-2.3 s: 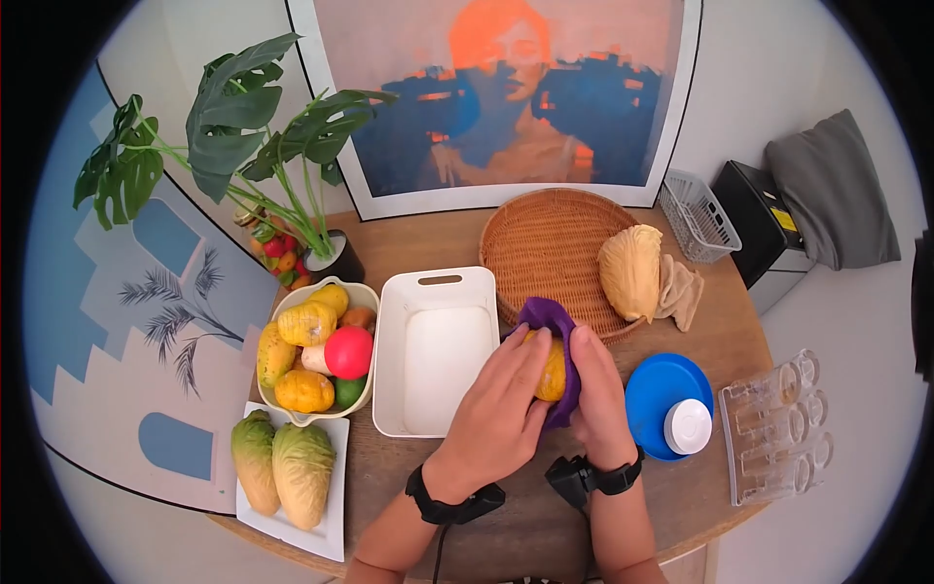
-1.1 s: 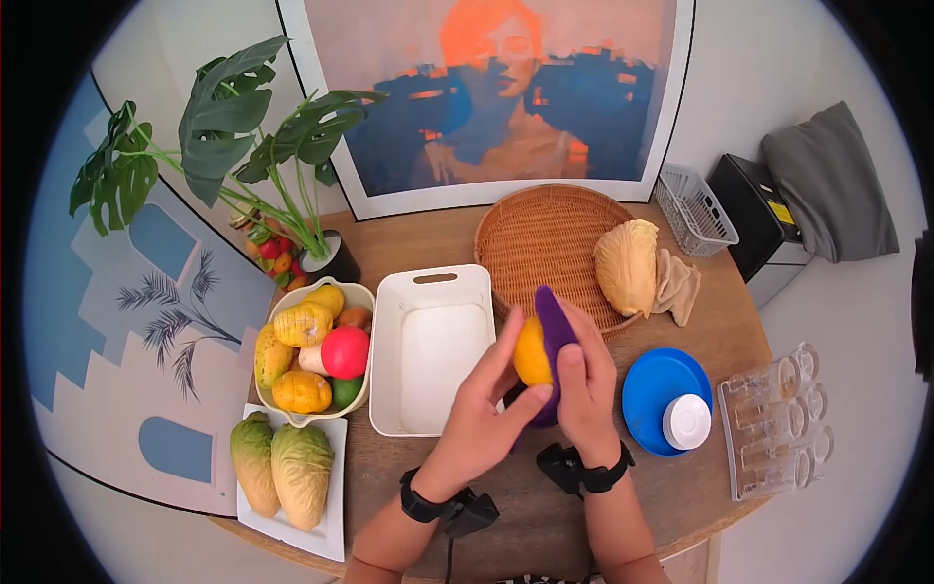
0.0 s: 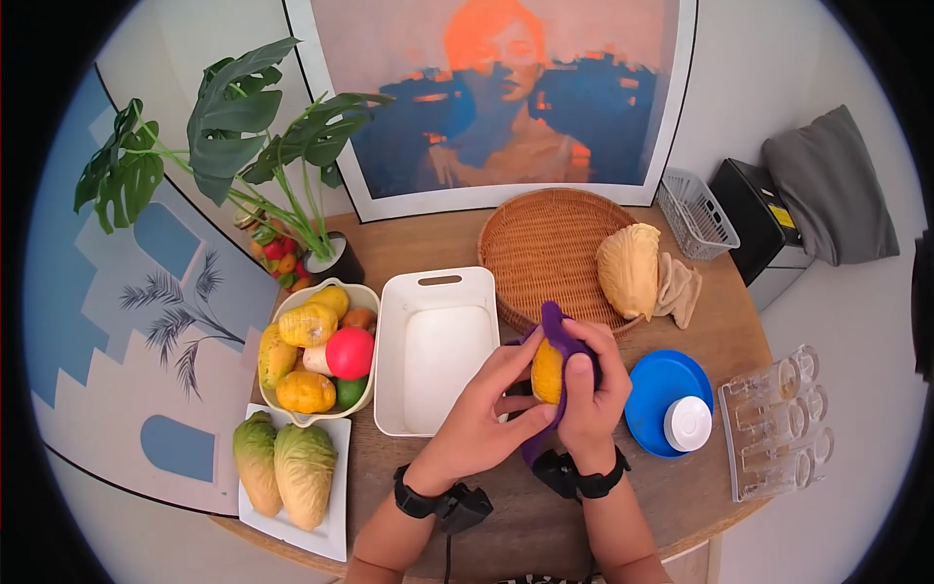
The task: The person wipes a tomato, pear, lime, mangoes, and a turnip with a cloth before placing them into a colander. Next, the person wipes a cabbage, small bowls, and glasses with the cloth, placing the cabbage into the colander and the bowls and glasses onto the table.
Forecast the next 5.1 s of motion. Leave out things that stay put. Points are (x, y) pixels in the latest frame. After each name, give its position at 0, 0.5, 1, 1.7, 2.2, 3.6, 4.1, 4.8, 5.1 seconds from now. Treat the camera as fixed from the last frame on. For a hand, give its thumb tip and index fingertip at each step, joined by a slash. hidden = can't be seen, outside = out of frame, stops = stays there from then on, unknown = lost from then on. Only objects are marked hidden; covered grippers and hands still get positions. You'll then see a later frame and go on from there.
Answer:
yellow mango: (550, 371) (531, 365) (564, 380) (557, 378) (420, 334) (464, 372) stops
purple cloth: (563, 358) (539, 350) (561, 364) (562, 362) (557, 371) (580, 339) (581, 394) (562, 421) (557, 407)
large green-tipped napa cabbage: (304, 473) (304, 473) (304, 473) (304, 473) (304, 473) (285, 504) (494, 417) (504, 381) (488, 368)
left hand: (552, 410)/(540, 325) (539, 400)/(520, 312) (546, 423)/(561, 336) (545, 421)/(558, 338) (442, 362)/(391, 304) (284, 516)/(274, 481) (488, 429)/(476, 376) (458, 395)/(493, 341) (468, 390)/(483, 330)
right hand: (568, 356)/(567, 325) (550, 350)/(548, 314) (610, 329)/(589, 350) (604, 332)/(584, 344) (573, 346)/(585, 302) (656, 326)/(637, 300) (638, 412)/(603, 368) (525, 463)/(591, 369) (511, 448)/(568, 380)

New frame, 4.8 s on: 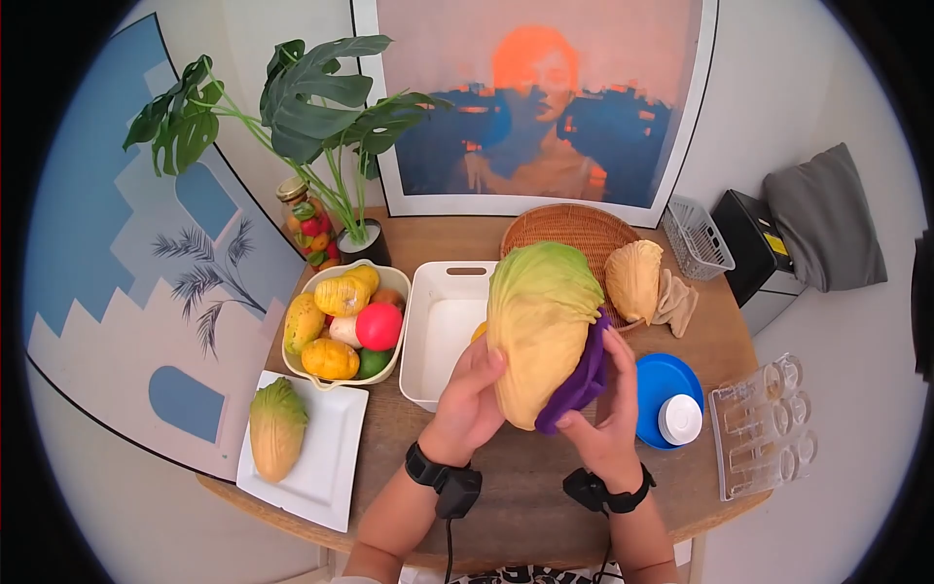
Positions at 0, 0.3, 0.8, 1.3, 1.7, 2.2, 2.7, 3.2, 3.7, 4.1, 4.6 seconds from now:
purple cloth: (581, 377) (576, 367) (606, 330) (618, 307) (584, 308) (566, 333) (629, 376) (615, 380) (563, 362) (576, 363) (589, 348)
large green-tipped napa cabbage: (540, 331) (528, 320) (539, 327) (573, 346) (574, 367) (547, 382) (579, 395) (578, 351) (519, 316) (535, 310) (553, 303)
left hand: (499, 344)/(524, 311) (509, 339)/(516, 302) (544, 353)/(514, 307) (566, 402)/(532, 310) (563, 423)/(559, 330) (559, 413)/(551, 334) (557, 440)/(562, 349) (543, 378)/(556, 332) (516, 341)/(499, 303) (525, 350)/(523, 306) (522, 357)/(510, 295)
right hand: (547, 413)/(605, 334) (534, 403)/(586, 345) (576, 361)/(586, 311) (622, 284)/(602, 270) (605, 336)/(586, 315) (558, 366)/(549, 325) (614, 318)/(562, 318) (655, 309)/(614, 277) (570, 361)/(578, 309) (574, 372)/(577, 332) (579, 383)/(591, 338)

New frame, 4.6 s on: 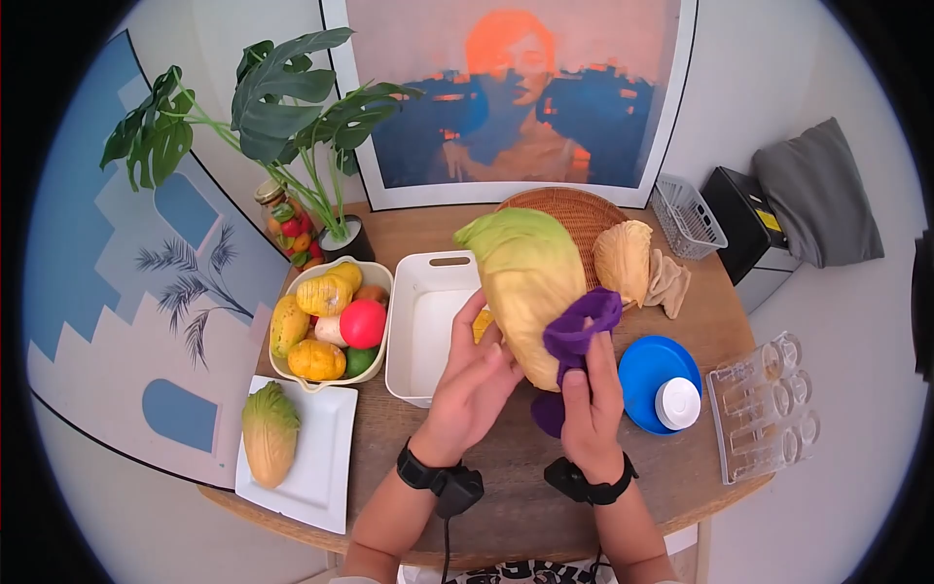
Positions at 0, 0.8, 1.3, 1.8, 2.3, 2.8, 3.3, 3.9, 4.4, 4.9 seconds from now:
purple cloth: (575, 336) (577, 303) (567, 329) (529, 373) (570, 372) (545, 363) (569, 337) (563, 389) (549, 371) (540, 375)
large green-tipped napa cabbage: (530, 292) (534, 310) (525, 304) (469, 289) (499, 301) (504, 297) (519, 320) (518, 301) (520, 297) (503, 292)
left hand: (502, 350)/(489, 285) (549, 373)/(509, 299) (524, 359)/(503, 302) (467, 342)/(498, 299) (499, 360)/(481, 290) (503, 347)/(489, 295) (522, 359)/(497, 302) (475, 332)/(491, 283) (521, 359)/(495, 286) (509, 344)/(477, 281)
right hand: (566, 374)/(577, 325) (579, 342)/(577, 289) (575, 343)/(571, 281) (533, 401)/(532, 347) (562, 360)/(568, 317) (547, 384)/(545, 340) (567, 351)/(566, 296) (565, 396)/(558, 348) (562, 390)/(544, 352) (551, 409)/(526, 379)

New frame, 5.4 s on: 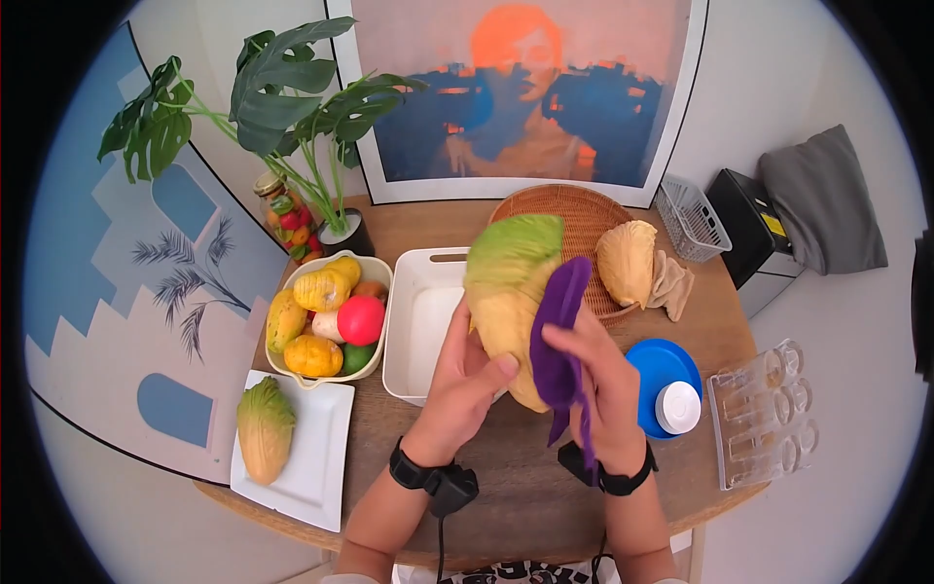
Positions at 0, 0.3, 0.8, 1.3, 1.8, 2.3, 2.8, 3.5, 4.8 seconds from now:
purple cloth: (559, 336) (533, 384) (542, 383) (556, 357) (573, 382) (560, 380) (585, 340) (558, 421) (616, 308)
large green-tipped napa cabbage: (515, 304) (495, 290) (480, 290) (504, 300) (529, 290) (539, 288) (547, 300) (534, 297) (566, 318)
left hand: (522, 359)/(492, 283) (479, 340)/(477, 280) (452, 319)/(479, 281) (511, 346)/(490, 294) (535, 373)/(505, 294) (538, 372)/(484, 283) (556, 385)/(491, 287) (476, 369)/(478, 283) (547, 384)/(519, 295)
right hand: (574, 360)/(548, 332) (559, 399)/(529, 377) (552, 410)/(531, 388) (572, 371)/(549, 338) (578, 392)/(566, 368) (567, 407)/(548, 381) (595, 367)/(579, 334) (564, 427)/(552, 405) (625, 303)/(614, 252)

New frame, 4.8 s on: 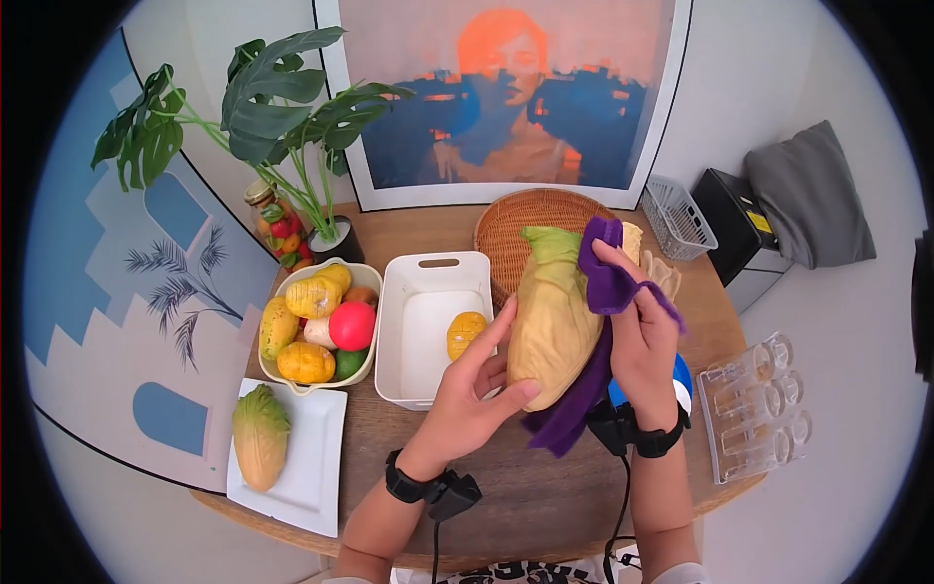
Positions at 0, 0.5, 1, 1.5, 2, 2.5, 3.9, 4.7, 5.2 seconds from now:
purple cloth: (601, 307) (556, 346) (529, 354) (547, 311) (528, 357) (543, 364) (556, 352) (599, 332) (634, 338)
large green-tipped napa cabbage: (553, 318) (534, 299) (528, 288) (525, 303) (525, 287) (385, 405) (288, 445) stops
small green-tipped napa cabbage: (261, 437) (261, 437) (261, 437) (261, 437) (261, 437) (261, 437) (208, 431) (538, 326) (577, 393)
left hand: (536, 382)/(506, 297) (523, 366)/(489, 290) (516, 369)/(484, 289) (519, 359)/(498, 301) (506, 348)/(495, 302) (336, 458)/(359, 407) (252, 466)/(207, 436) (563, 406)/(495, 301) (547, 441)/(545, 340)
right hand: (610, 301)/(597, 252) (585, 338)/(566, 293) (548, 390)/(521, 357) (564, 335)/(545, 295) (550, 367)/(525, 338) (584, 345)/(569, 314) (601, 334)/(585, 308) (609, 348)/(600, 306) (638, 352)/(608, 330)

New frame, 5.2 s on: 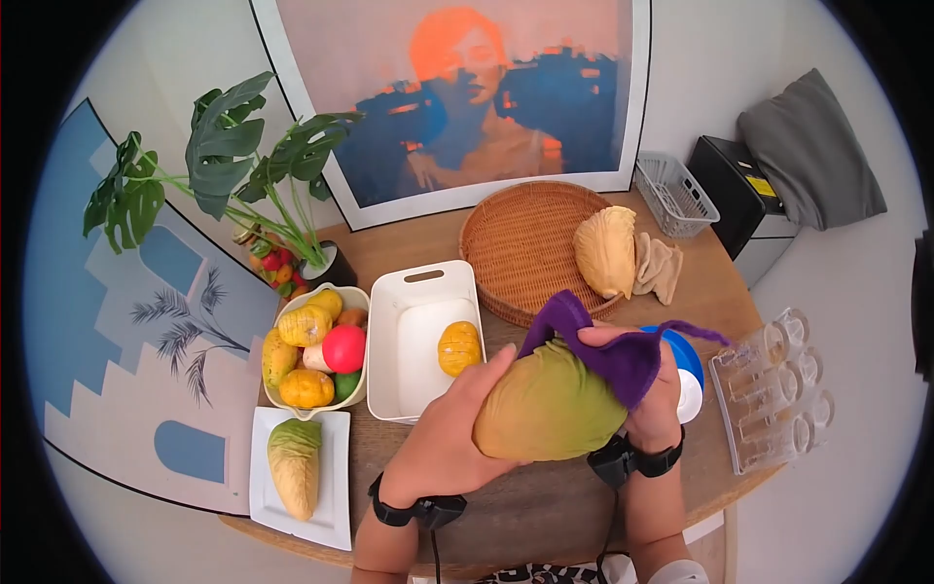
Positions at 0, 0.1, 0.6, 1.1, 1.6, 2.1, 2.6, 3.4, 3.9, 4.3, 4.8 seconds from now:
purple cloth: (606, 345) (610, 340) (607, 341) (542, 322) (556, 324) (504, 355) (560, 320) (553, 359) (571, 340) (573, 316) (463, 379)
small green-tipped napa cabbage: (550, 407) (552, 396) (545, 393) (479, 333) (491, 332) (438, 320) (513, 349) (488, 347) (516, 357) (519, 362) (417, 320)
left hand: (527, 455)/(513, 353) (537, 453)/(507, 341) (520, 450)/(515, 353) (453, 365)/(489, 333) (492, 390)/(474, 325) (427, 352)/(436, 316) (518, 400)/(489, 333) (457, 398)/(482, 338) (499, 424)/(490, 335) (495, 413)/(495, 340) (391, 355)/(418, 315)
right hand: (611, 360)/(577, 339) (615, 352)/(585, 328) (617, 347)/(589, 326) (543, 386)/(518, 359) (546, 367)/(549, 316) (494, 403)/(489, 376) (565, 342)/(558, 299) (552, 390)/(554, 363) (570, 355)/(569, 320) (577, 342)/(576, 314) (463, 426)/(446, 416)

